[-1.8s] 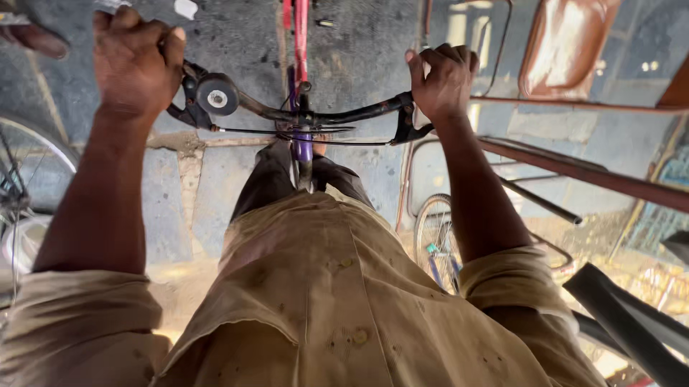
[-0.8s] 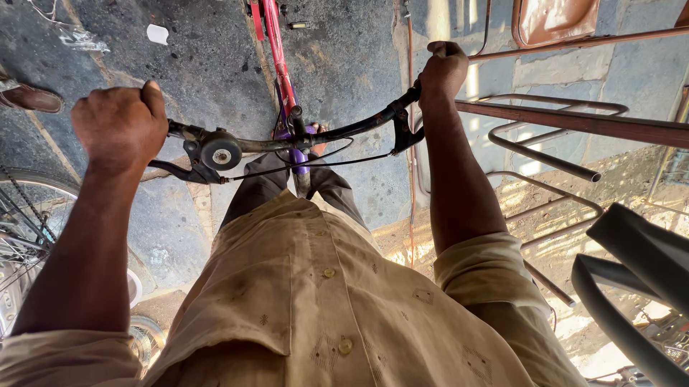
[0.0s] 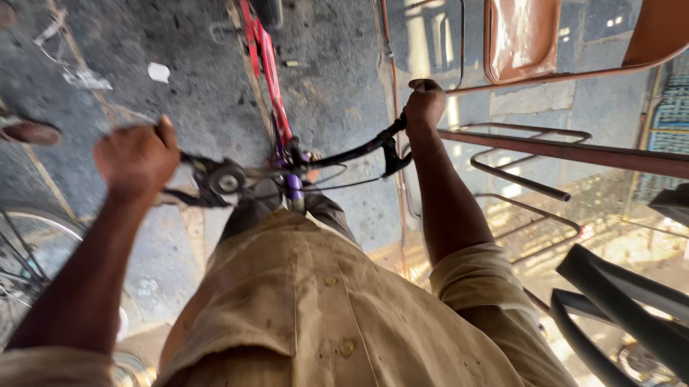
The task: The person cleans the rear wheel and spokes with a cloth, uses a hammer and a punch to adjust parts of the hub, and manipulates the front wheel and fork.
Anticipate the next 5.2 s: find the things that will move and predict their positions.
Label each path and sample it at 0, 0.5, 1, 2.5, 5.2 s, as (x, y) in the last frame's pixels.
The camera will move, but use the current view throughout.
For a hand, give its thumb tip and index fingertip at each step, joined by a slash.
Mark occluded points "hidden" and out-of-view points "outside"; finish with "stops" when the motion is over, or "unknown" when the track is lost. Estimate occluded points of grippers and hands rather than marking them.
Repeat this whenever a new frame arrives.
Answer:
left hand: (167, 124)/(158, 158) (149, 102)/(143, 119) (147, 100)/(130, 124) (140, 101)/(129, 139) unknown
right hand: (420, 85)/(412, 87) (407, 79)/(398, 86) (408, 66)/(397, 76) (415, 62)/(402, 72) (414, 18)/(409, 33)

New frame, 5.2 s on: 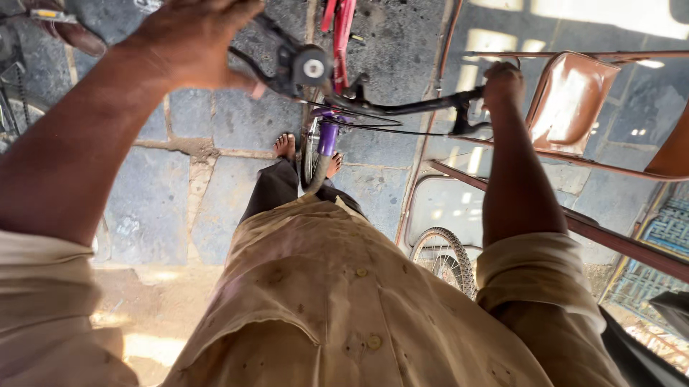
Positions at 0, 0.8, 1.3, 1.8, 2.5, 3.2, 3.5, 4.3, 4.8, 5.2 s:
right hand: (495, 63)/(484, 75) (490, 50)/(478, 60) (473, 45)/(460, 54) (451, 36)/(451, 56) (420, 62)/(427, 63) outside outside (286, 60)/(259, 69) (338, 136)/(321, 158) (379, 80)/(376, 91)

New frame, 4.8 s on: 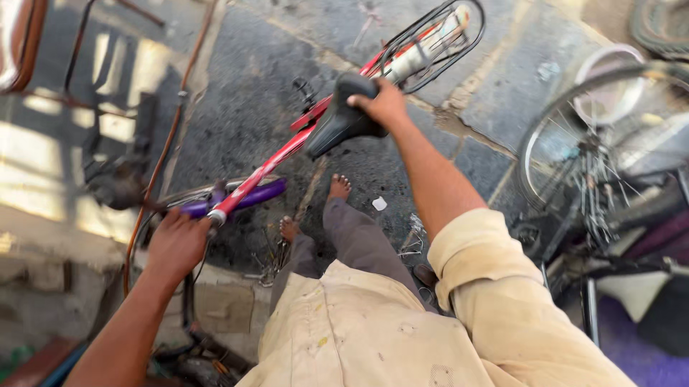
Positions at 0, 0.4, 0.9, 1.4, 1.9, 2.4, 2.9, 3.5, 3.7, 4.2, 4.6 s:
left hand: (198, 229)/(203, 224) (186, 184)/(186, 182) (236, 191)/(237, 167) (246, 233)/(244, 221) (238, 260)/(238, 253) (25, 338)/(27, 335) (253, 185)/(257, 174) (263, 178)/(270, 172) (267, 176)/(274, 170) (271, 176)/(279, 169) (266, 192)/(267, 181)
right hand: (352, 99)/(375, 79) (310, 154)/(311, 142) (309, 264)/(307, 247) (354, 300)/(365, 295) outside/(169, 384) outside (224, 242)/(251, 236) (232, 226)/(249, 225) (226, 237)/(232, 231) (240, 240)/(244, 237) (226, 227)/(255, 224)

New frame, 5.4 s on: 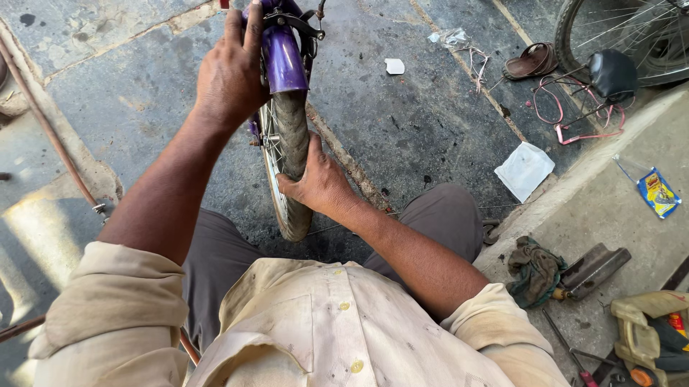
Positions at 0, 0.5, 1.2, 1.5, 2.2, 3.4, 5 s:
left hand: (269, 83)/(247, 2) (268, 90)/outside (264, 75)/(245, 4) (265, 72)/(243, 4) (268, 83)/(235, 8) (247, 52)/(258, 68) outside
right hand: (280, 181)/(307, 129) (277, 182)/(300, 130) (279, 182)/(308, 130) (276, 187)/(305, 133) (280, 184)/(305, 133) (344, 229)/(342, 220) (331, 187)/(353, 150)

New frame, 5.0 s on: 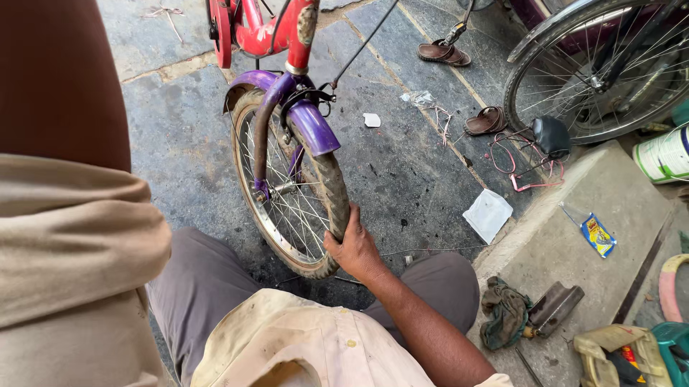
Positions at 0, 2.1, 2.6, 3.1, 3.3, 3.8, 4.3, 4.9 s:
pink-handled screwdriver (punch): outside outside outside outside (543, 313) (332, 240) (338, 223) (393, 188)
metal hammer: hidden (419, 264) (419, 264) (419, 264) (419, 264) (419, 264) (415, 260) (577, 234)
right hand: (327, 235)/(347, 200) outside outside outside (528, 329)/(551, 308) (412, 242)/(425, 235) (405, 252)/(415, 249) (555, 215)/(560, 219)

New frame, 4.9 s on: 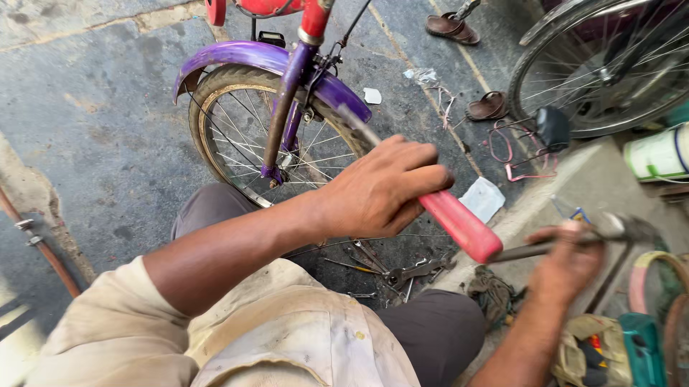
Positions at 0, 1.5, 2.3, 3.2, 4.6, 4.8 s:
pink-handled screwdriver (punch): (425, 193) (287, 78) (324, 62) (309, 54) (338, 56) (321, 75)
metal hammer: (581, 238) (479, 191) (489, 86) (477, 81) (440, 52) (469, 67)
left hand: (429, 207)/(441, 188) (300, 99)/(300, 71) (334, 84)/(329, 55) (331, 91)/(310, 64) (354, 91)/(348, 51) (341, 92)/(327, 64)
right hand: (572, 222)/(574, 225) (441, 207)/(450, 190) (461, 185)/(496, 148) (430, 186)/(477, 128) (454, 141)/(480, 79) (458, 155)/(486, 105)

